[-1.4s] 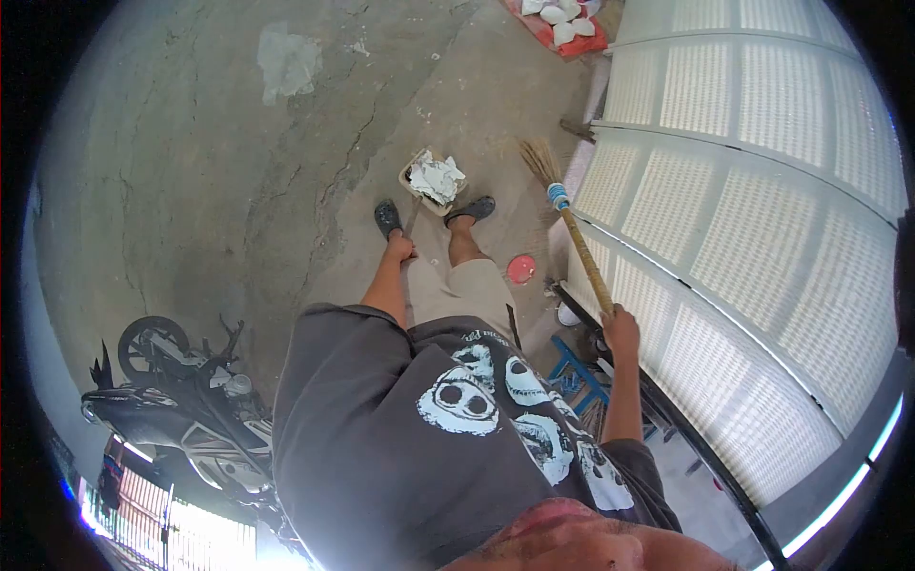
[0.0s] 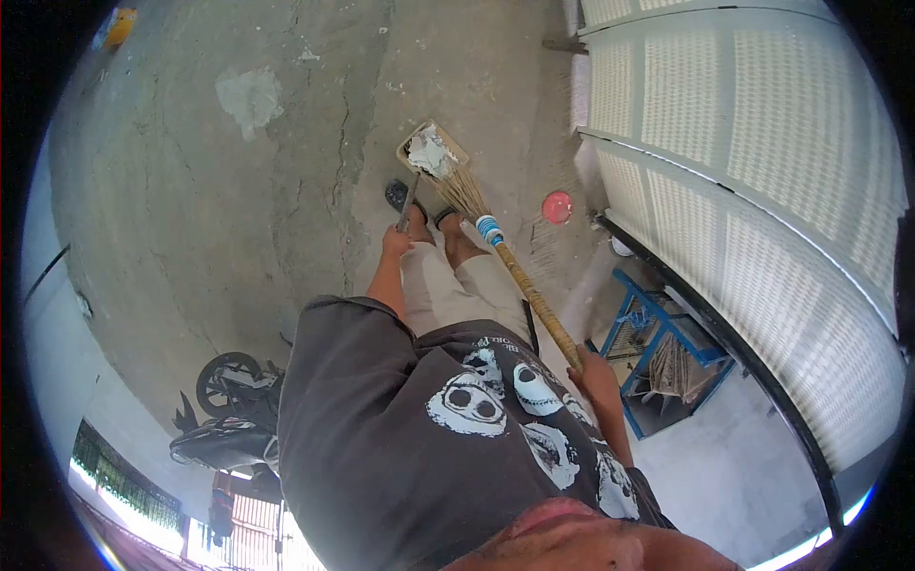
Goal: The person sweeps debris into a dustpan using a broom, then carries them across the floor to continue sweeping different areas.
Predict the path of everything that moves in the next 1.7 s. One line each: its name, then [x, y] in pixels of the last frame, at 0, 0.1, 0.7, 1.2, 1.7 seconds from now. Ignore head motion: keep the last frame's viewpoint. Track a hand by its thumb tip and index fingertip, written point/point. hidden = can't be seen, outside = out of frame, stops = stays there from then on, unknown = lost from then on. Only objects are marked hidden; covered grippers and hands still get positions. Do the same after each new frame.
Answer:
stick broom with bamboo handle: [503, 253] [505, 253] [511, 248] [538, 207] [491, 245]
left hand: [407, 233]/[402, 226] [407, 235]/[403, 228] [406, 238]/[402, 232] [420, 209]/[411, 210] [434, 201]/[431, 206]
right hand: [570, 373]/[581, 347] [573, 374]/[583, 347] [593, 364]/[601, 341] [574, 306]/[586, 293] [539, 345]/[547, 324]

